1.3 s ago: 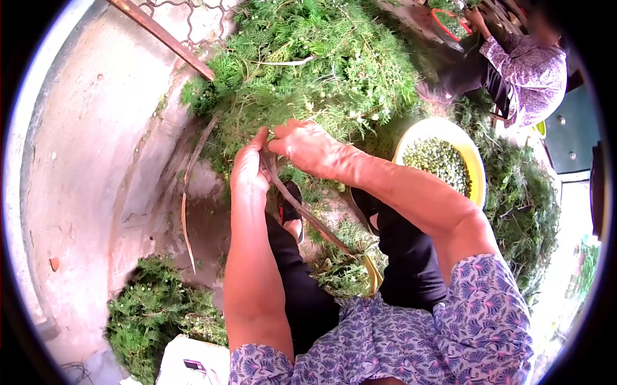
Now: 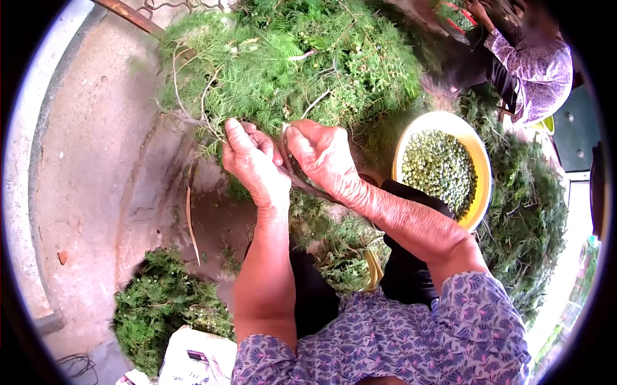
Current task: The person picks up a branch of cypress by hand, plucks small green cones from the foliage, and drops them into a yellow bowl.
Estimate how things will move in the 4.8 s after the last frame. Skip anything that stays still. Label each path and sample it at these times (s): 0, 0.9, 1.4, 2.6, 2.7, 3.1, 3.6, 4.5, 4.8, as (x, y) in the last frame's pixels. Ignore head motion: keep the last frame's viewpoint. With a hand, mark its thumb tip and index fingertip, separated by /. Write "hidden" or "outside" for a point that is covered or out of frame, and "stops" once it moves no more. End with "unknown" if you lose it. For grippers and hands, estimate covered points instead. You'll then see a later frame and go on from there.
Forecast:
large cypress branch with woody stem: (236, 137) (270, 121) (282, 98) (292, 106) stops
cypress sprig with pale green cones: hidden (349, 120) (330, 62) (301, 90) (302, 90) (304, 92) (313, 108) (277, 86) (282, 85)
left hand: (230, 122)/(251, 129) (267, 110)/(287, 122) (277, 97)/(288, 101) (322, 118)/(313, 103) (324, 114)/(316, 104) (300, 125)/(296, 113) (315, 114)/(319, 114) (311, 123)/(298, 105) (312, 118)/(294, 103)
right hand: (292, 137)/(295, 141) (384, 74)/(376, 76) (367, 82)/(365, 72) (332, 107)/(333, 83) (333, 109)/(333, 82) (341, 104)/(346, 91) (343, 98)/(349, 92) (361, 75)/(351, 86) (340, 104)/(334, 107)

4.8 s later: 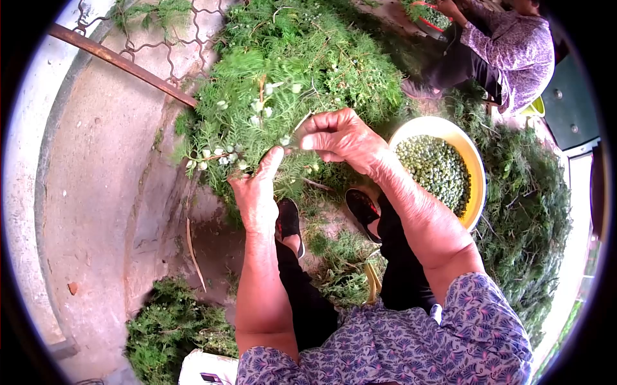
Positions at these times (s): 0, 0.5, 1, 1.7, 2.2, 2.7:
cypress sprig with pale green cones: (249, 125) (238, 127) (245, 125) (245, 126) (241, 134) (252, 154)
left hand: (281, 152)/(265, 138) (278, 156)/(261, 143) (283, 155)/(265, 142) (282, 155)/(265, 141) (271, 149)/(258, 139) (296, 176)/(289, 170)
right hand: (302, 136)/(298, 139) (329, 94)/(324, 93) (294, 155)/(299, 143) (293, 144)/(293, 139) (296, 144)/(291, 137) (310, 179)/(316, 172)

